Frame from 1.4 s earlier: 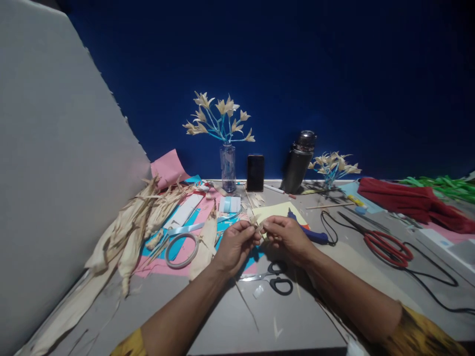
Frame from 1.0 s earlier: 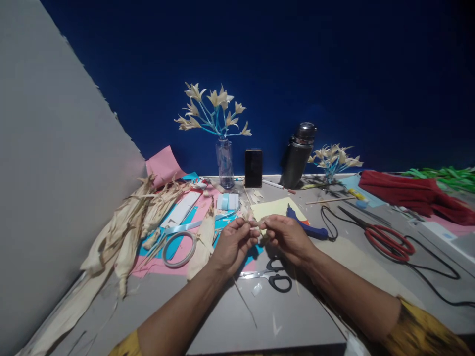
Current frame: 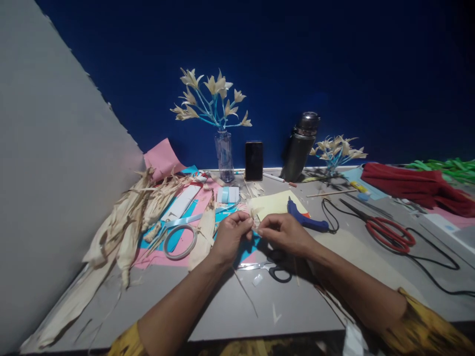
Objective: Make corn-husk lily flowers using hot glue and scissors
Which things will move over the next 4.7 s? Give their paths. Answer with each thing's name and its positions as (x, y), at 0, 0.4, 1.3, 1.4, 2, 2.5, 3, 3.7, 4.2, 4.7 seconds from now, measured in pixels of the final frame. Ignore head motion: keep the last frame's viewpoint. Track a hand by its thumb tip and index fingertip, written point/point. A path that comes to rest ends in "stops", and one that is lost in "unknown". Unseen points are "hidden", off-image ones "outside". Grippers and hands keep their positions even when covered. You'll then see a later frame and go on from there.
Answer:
small corn-husk flower on a thin stem: (249, 215) (250, 214) (239, 204) (238, 204) (238, 206) (248, 213) (253, 216) stops
small corn-husk petal: hidden hidden (251, 184) (249, 184) (255, 195) (261, 214) stops
left hand: (254, 218)/(249, 221) (255, 219)/(249, 221) (242, 210)/(238, 215) (241, 210)/(237, 214) (240, 211)/(237, 214) (251, 218)/(246, 221) (254, 220)/(251, 222) stops
right hand: (259, 230)/(262, 234) (262, 220)/(267, 224) (257, 189)/(252, 186) (256, 190)/(250, 187) (259, 189)/(259, 191) (272, 215)/(269, 220) (259, 221)/(259, 219) (263, 216)/(269, 225) (259, 214)/(264, 224) (259, 217)/(266, 223)

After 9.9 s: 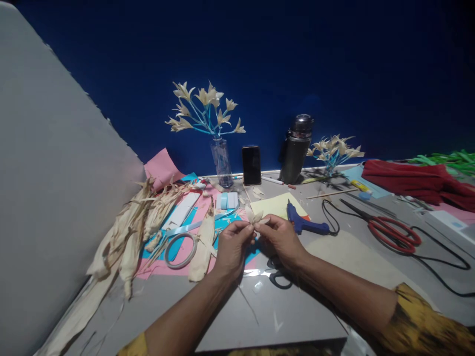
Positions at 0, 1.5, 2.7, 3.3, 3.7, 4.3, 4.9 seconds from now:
left hand: (256, 226)/(249, 228) (256, 230)/(251, 233) (254, 229)/(253, 232) (259, 231)/(254, 228) (257, 231)/(256, 234) (258, 231)/(258, 231) (259, 231)/(253, 232)
right hand: (254, 225)/(261, 231) (256, 230)/(263, 234) (256, 227)/(263, 232) (255, 228)/(262, 234) (256, 228)/(261, 234) (256, 234)/(261, 232) (302, 228)/(300, 219)

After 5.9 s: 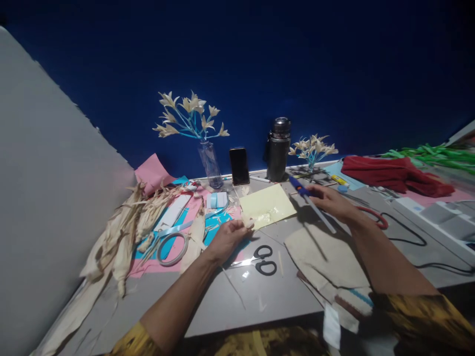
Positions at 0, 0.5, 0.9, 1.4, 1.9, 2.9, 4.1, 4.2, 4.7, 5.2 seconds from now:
small corn-husk flower on a thin stem: (248, 222) (238, 217) (244, 221) (245, 222) (244, 220) (244, 221) (241, 220) (241, 220) (234, 217) (236, 217)
blue hot glue gun: (301, 189) (309, 200) (283, 228) (276, 226) (275, 227) (273, 228) (272, 227) (272, 227) (285, 214) (281, 219)
left hand: (254, 228)/(247, 231) (243, 220)/(239, 227) (246, 223)/(245, 228) (246, 224)/(246, 229) (248, 225)/(245, 230) (248, 225)/(245, 230) (248, 225)/(242, 230) (247, 224)/(241, 231) (241, 221)/(234, 227) (240, 221)/(234, 226)
right hand: (305, 200)/(302, 195) (307, 212)/(299, 210) (286, 243)/(290, 240) (280, 239)/(289, 240) (280, 240)/(286, 242) (278, 239)/(288, 245) (277, 239)/(285, 240) (275, 238)/(286, 241) (290, 222)/(292, 223) (293, 224)/(288, 218)

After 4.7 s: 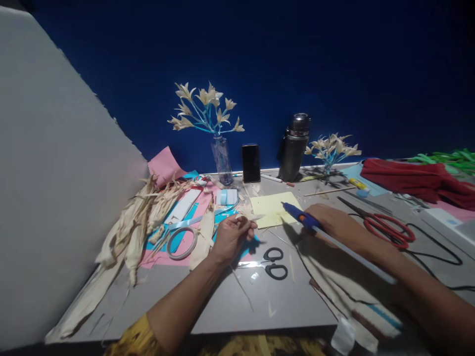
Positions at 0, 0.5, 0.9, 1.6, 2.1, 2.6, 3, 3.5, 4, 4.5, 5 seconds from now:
small corn-husk flower on a thin stem: (246, 217) (248, 217) (250, 221) (257, 224) (254, 225) (257, 230) (258, 232) (258, 229) (258, 226) (259, 227) (260, 230)
left hand: (254, 221)/(245, 227) (253, 221)/(245, 225) (256, 227)/(252, 230) (260, 231)/(256, 235) (259, 229)/(257, 231) (263, 233)/(259, 238) (261, 232)/(258, 240) (262, 235)/(260, 239) (260, 234)/(259, 237) stops
right hand: (305, 226)/(307, 228) (307, 228)/(301, 221) (261, 226)/(265, 234) (266, 227)/(270, 234) (261, 230)/(267, 238) (263, 233)/(266, 238) (265, 233)/(266, 236) (264, 234)/(265, 237) (269, 227)/(265, 217) (272, 223)/(271, 226) (264, 236)/(268, 238)

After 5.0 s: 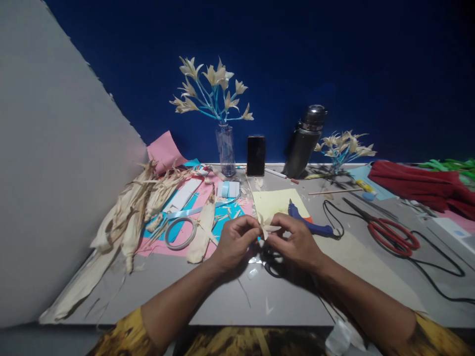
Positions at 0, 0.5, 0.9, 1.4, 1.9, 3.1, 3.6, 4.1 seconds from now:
left hand: (263, 230)/(259, 235) (264, 230)/(259, 237) (264, 235)/(260, 241) (262, 235)/(258, 240) (265, 236)/(260, 242) (268, 242)/(262, 250) (265, 245)/(263, 252) (270, 242)/(264, 247)
right hand: (267, 234)/(271, 236) (267, 231)/(268, 236) (270, 232)/(270, 238) (270, 233)/(269, 239) (268, 236)/(271, 240) (269, 241)/(271, 241) (269, 245)/(271, 243) (270, 239)/(272, 241)

